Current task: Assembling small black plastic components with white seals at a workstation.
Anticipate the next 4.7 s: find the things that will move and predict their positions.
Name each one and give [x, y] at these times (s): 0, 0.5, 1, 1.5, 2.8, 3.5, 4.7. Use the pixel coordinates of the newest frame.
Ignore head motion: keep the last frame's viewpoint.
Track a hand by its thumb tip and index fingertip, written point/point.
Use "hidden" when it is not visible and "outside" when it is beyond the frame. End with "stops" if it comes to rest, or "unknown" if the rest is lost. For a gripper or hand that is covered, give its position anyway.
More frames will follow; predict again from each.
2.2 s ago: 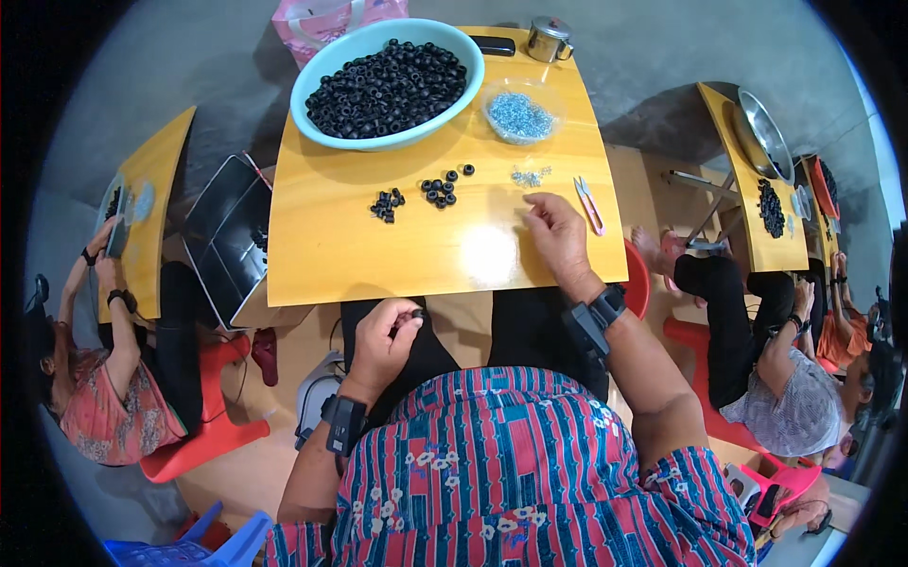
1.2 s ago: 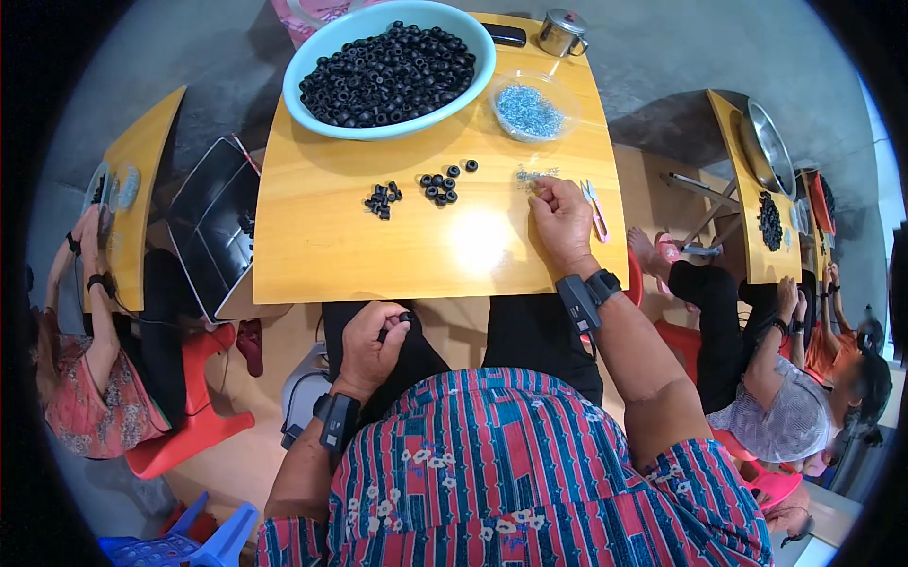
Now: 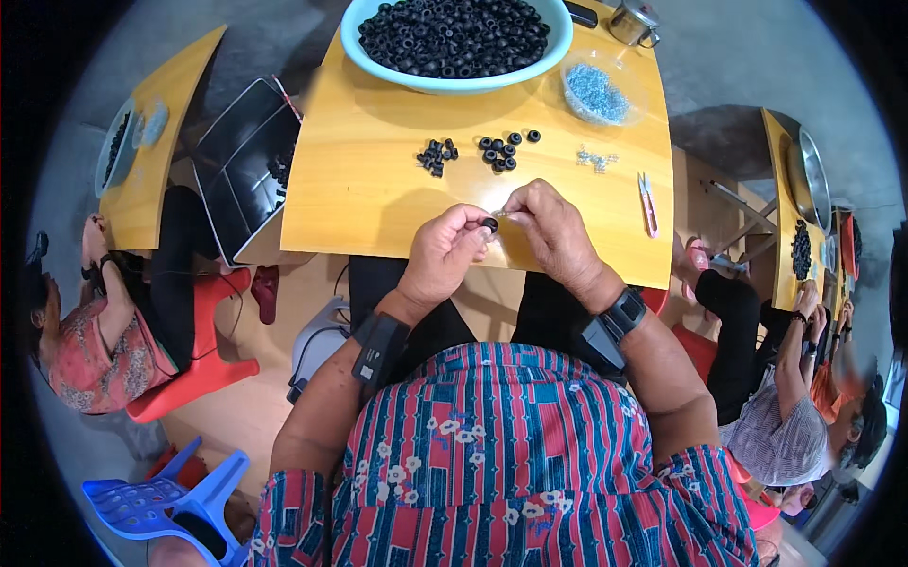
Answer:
black plastic ring housing: [490, 224] [489, 223] [491, 217] [485, 216] [483, 219] [473, 215] [482, 262]
small black plastic insert: hidden hidden hidden hidden hidden [507, 184] [489, 254]
small black plastic insert: hidden hidden hidden hidden [446, 166] [423, 110] [423, 110]
left hand: [484, 231]/[490, 226] [484, 227]/[491, 225] [485, 220]/[492, 218] [482, 218]/[488, 216] [484, 231]/[483, 219] [471, 228]/[476, 214] [482, 274]/[483, 258]
right hand: [516, 217]/[518, 207] [513, 228]/[507, 219] [510, 226]/[504, 212] [504, 225]/[495, 214] [488, 167]/[485, 161] [516, 189]/[507, 176] [498, 247]/[484, 240]

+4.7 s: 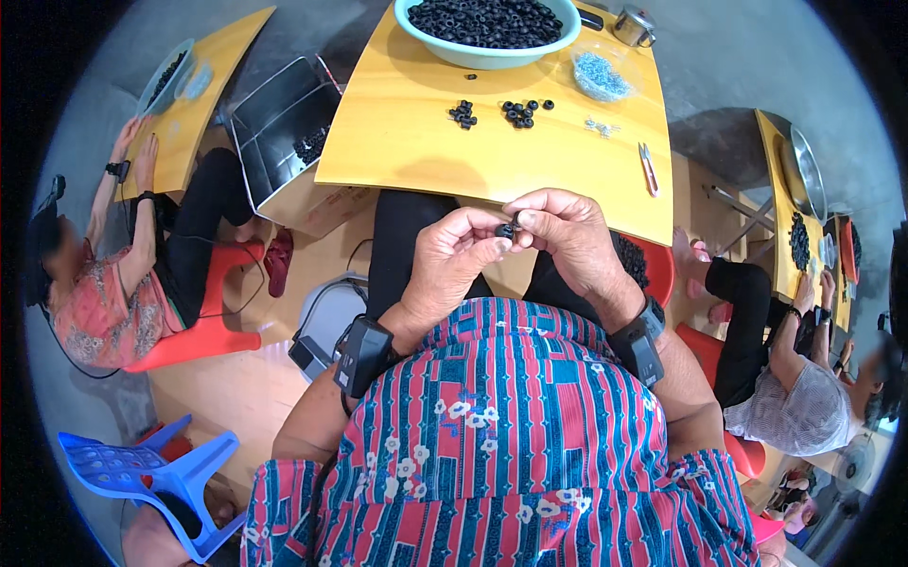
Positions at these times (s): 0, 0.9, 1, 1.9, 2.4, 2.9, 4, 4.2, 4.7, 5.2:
black plastic ring housing: [505, 231] [505, 229] [504, 226] [501, 222] [501, 223] [492, 208] [497, 215] stops
left hand: [504, 244]/[506, 228] [505, 239]/[507, 227] [504, 238]/[507, 227] [501, 234]/[503, 224] [501, 234]/[503, 223] [492, 218]/[494, 213] [495, 224]/[498, 212] stops
right hand: [522, 215]/[508, 210] [517, 216]/[507, 210] [515, 215]/[506, 210] [514, 209]/[503, 205] [512, 209]/[503, 206] [498, 201]/[494, 204] [513, 205]/[500, 205] stops

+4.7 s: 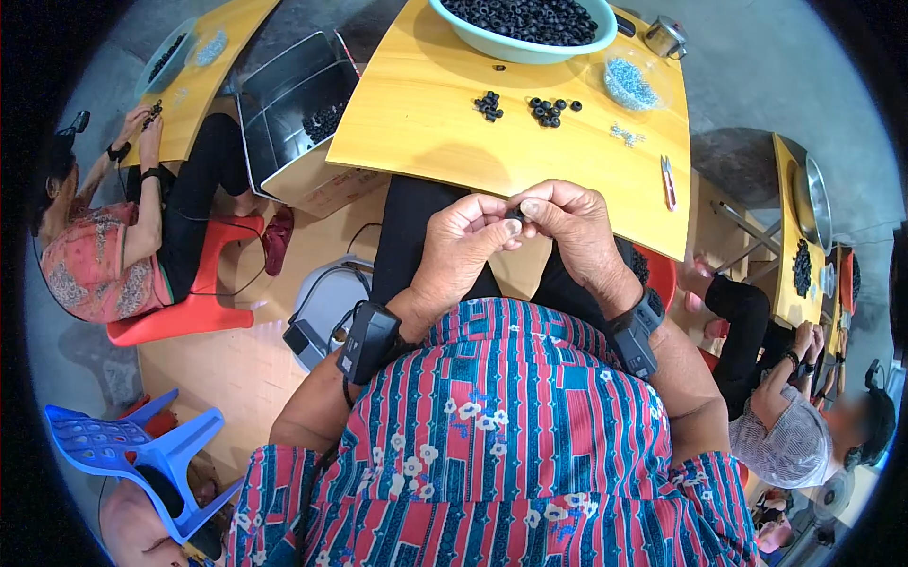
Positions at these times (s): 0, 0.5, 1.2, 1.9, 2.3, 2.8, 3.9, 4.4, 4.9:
left hand: [513, 225]/[517, 216] [511, 224]/[516, 210] [513, 230]/[514, 209] [537, 252]/[532, 193] [516, 232]/[521, 197] [515, 234]/[521, 214] [514, 235]/[521, 217] [507, 222]/[515, 205] [511, 223]/[518, 207]
right hand: [525, 204]/[514, 205] [528, 203]/[519, 205] [526, 207]/[514, 224] [520, 242]/[526, 214] [545, 216]/[510, 218] [545, 213]/[514, 229] [535, 220]/[532, 213] [533, 214]/[523, 209] [529, 206]/[523, 211]

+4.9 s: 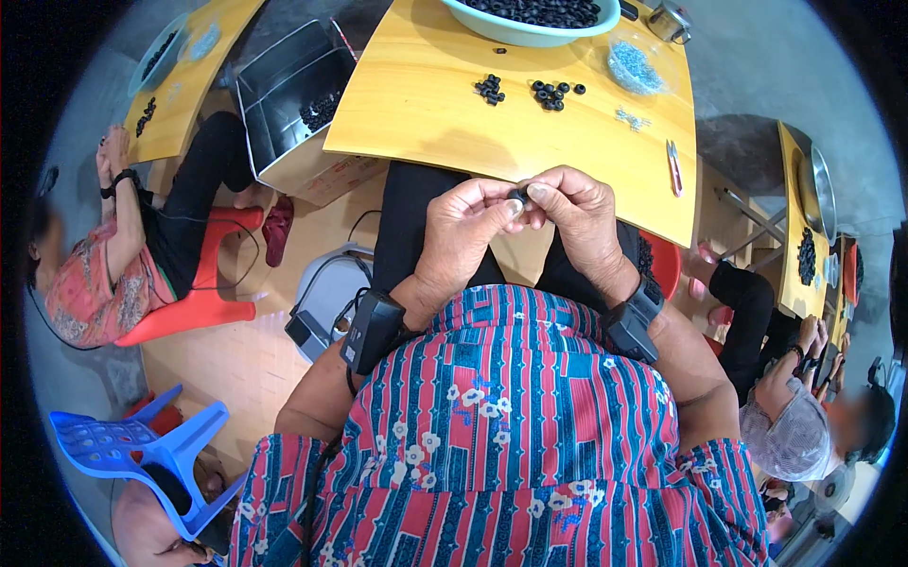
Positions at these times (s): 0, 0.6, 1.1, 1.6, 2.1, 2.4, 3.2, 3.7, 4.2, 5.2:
black plastic ring housing: [518, 196] [516, 199] [516, 200] [515, 205] [513, 206] [517, 207] [526, 216] [528, 214] [528, 212] [525, 208]
left hand: [514, 206]/[521, 191] [511, 209]/[517, 193] [510, 214]/[514, 190] [515, 216]/[521, 195] [513, 215]/[518, 197] [513, 220]/[521, 194] [537, 237]/[533, 193] [525, 228]/[533, 198] [524, 225]/[525, 213] [519, 217]/[520, 206]
right hand: [533, 189]/[526, 195] [531, 189]/[515, 197] [528, 192]/[515, 213] [525, 201]/[513, 215] [522, 203]/[511, 218] [519, 208]/[519, 216] [523, 233]/[521, 208] [543, 209]/[516, 213] [541, 206]/[531, 200] [538, 204]/[527, 198]

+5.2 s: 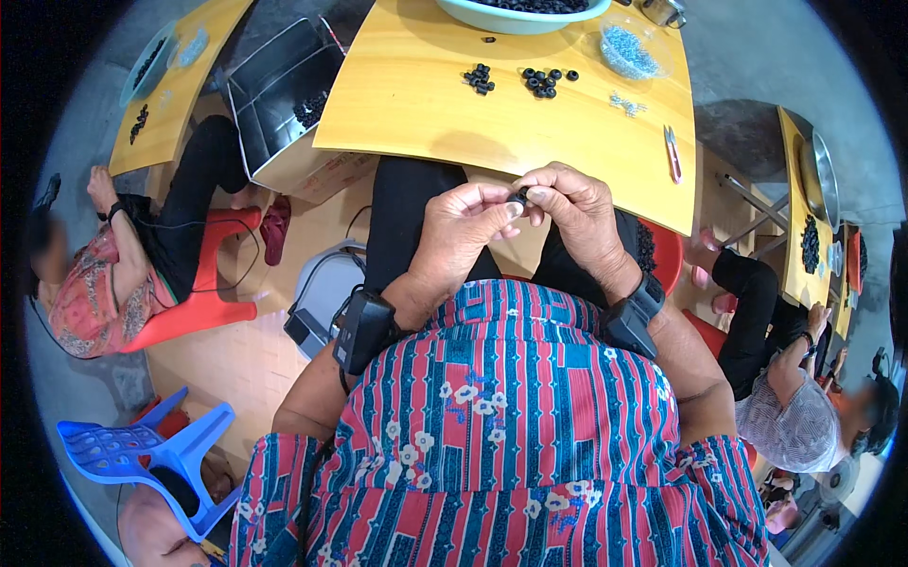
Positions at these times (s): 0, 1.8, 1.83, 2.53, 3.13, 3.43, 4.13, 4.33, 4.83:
left hand: [512, 208]/[513, 197] [514, 219]/[517, 187] [515, 219]/[516, 185] [532, 231]/[531, 180] [529, 232]/[531, 180] [527, 227]/[525, 165] [466, 212]/[473, 183] [477, 219]/[489, 191] [470, 219]/[484, 193]
right hand: [531, 194]/[520, 188] [526, 199]/[515, 215] [525, 201]/[514, 213] [522, 225]/[522, 201] [520, 230]/[519, 203] [537, 200]/[527, 193] [712, 246]/[702, 238] [692, 263]/[695, 258] [605, 137]/[602, 121]

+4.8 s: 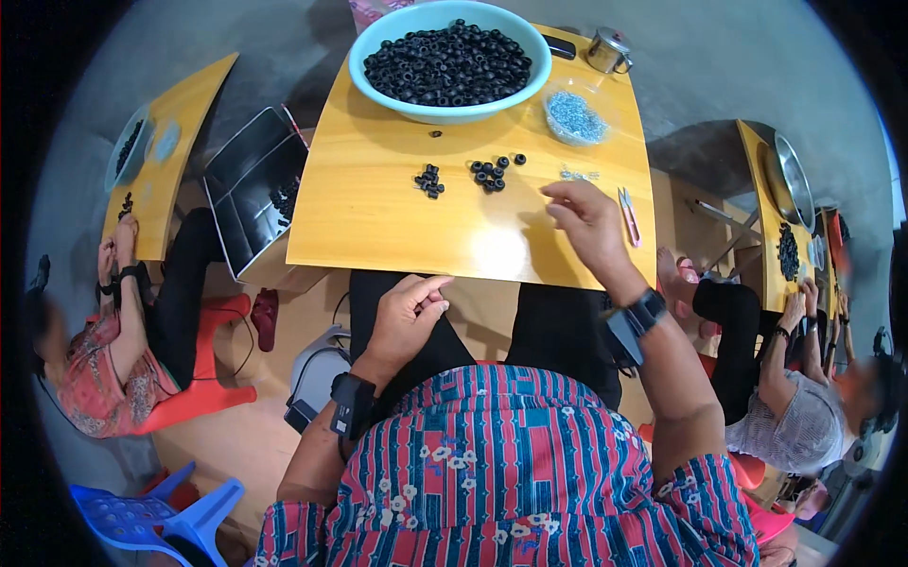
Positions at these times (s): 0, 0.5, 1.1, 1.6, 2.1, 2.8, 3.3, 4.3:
black plastic ring housing: [499, 184] [507, 190] [517, 214] [484, 254] [457, 278] [455, 287] [444, 303] [451, 319]
left hand: [441, 305]/[449, 280] [448, 318]/[456, 291] [456, 308]/[465, 284] [464, 283]/[470, 265] [458, 280]/[467, 265] [461, 292]/[470, 274] [451, 310]/[456, 295] [453, 330]/[453, 313]
right hand: [553, 209]/[549, 194] [516, 202]/[512, 183] [526, 218]/[521, 209] [496, 260]/[491, 244] [471, 312]/[495, 276] [480, 336]/[496, 282] [487, 230]/[488, 228] [598, 199]/[600, 189]

